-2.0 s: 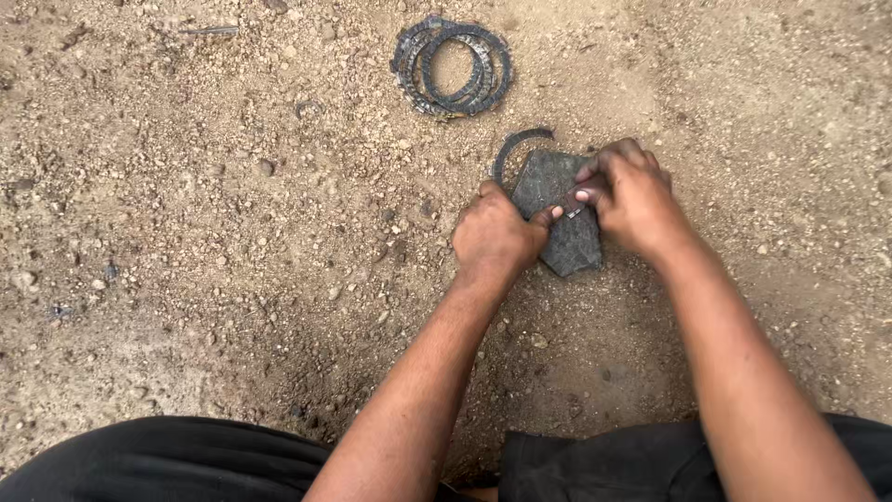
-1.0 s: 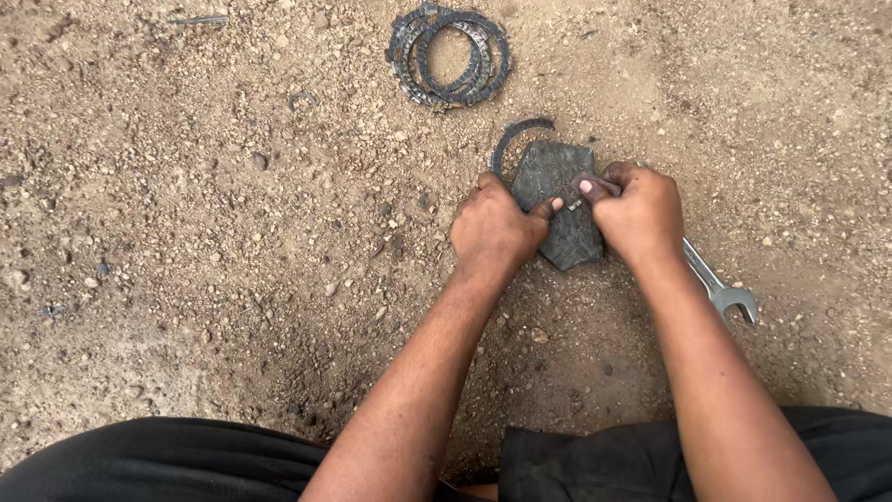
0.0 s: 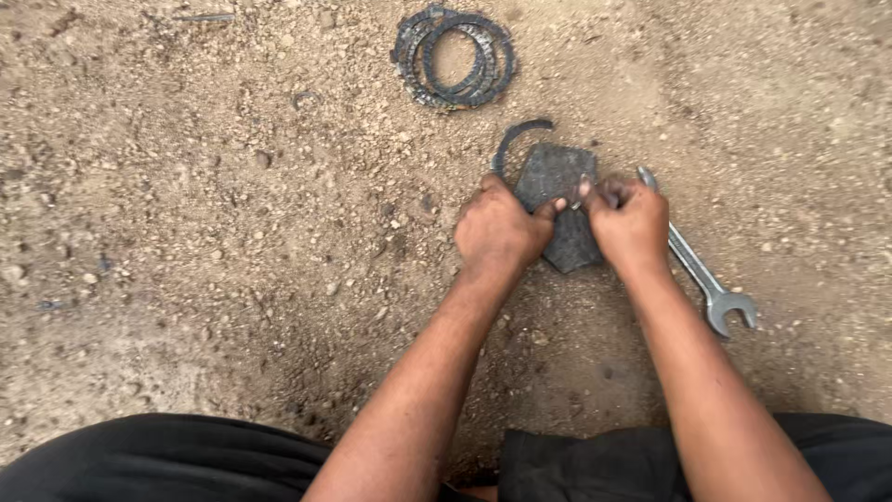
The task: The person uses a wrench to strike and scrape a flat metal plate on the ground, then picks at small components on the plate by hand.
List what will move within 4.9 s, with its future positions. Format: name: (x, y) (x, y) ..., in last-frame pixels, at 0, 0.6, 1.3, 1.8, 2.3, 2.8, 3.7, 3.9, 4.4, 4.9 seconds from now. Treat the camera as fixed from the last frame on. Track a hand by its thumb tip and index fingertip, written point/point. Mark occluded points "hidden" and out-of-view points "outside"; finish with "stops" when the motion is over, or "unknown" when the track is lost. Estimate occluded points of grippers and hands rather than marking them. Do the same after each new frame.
right hand: (588, 193)/(604, 213) (593, 185)/(609, 209) (580, 186)/(596, 204) (581, 185)/(595, 196) (584, 176)/(599, 191) (581, 182)/(598, 197) (585, 184)/(596, 196) (584, 181)/(593, 189) (587, 177)/(601, 189) (582, 188)/(596, 207)

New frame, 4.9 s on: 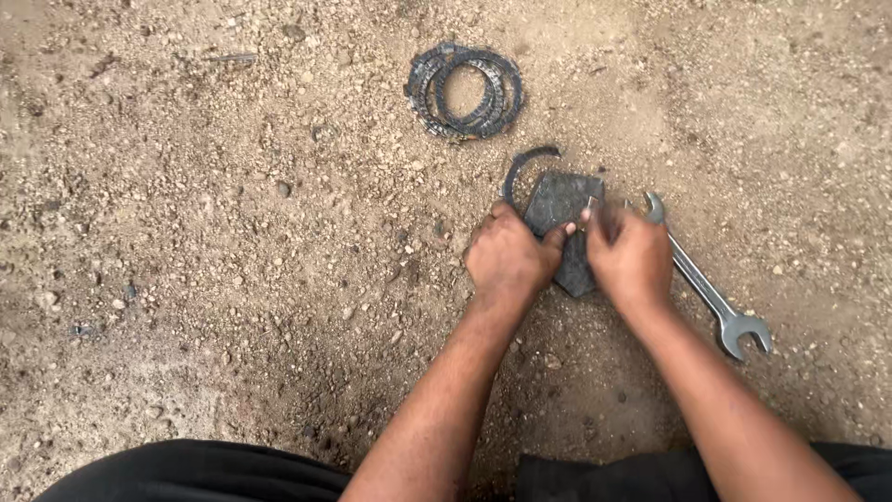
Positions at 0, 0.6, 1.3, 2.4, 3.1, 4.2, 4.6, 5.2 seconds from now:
small dark brown sandpaper piece: (588, 213) (585, 220) (632, 203) (645, 171) (611, 211) (572, 230) (595, 210) (577, 221)
left hand: (570, 231)/(500, 215) (568, 232)/(499, 218) (567, 231)/(497, 221) (553, 224)/(506, 258) (555, 230)/(531, 219) (538, 241)/(553, 227) (537, 247)/(559, 220) (547, 246)/(555, 228)
right hand: (590, 215)/(605, 232) (586, 221)/(599, 231) (640, 212)/(639, 201) (652, 189)/(643, 179) (616, 213)/(610, 214) (601, 271)/(577, 236) (601, 221)/(599, 202) (583, 256)/(587, 225)

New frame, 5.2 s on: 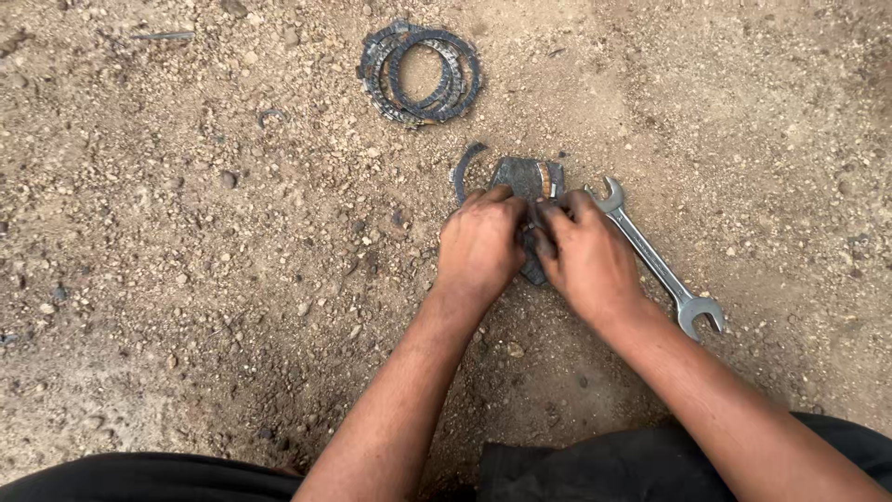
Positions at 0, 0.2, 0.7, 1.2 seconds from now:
right hand: (547, 243)/(551, 212) (565, 242)/(547, 210) (576, 251)/(536, 219) (587, 224)/(551, 189)

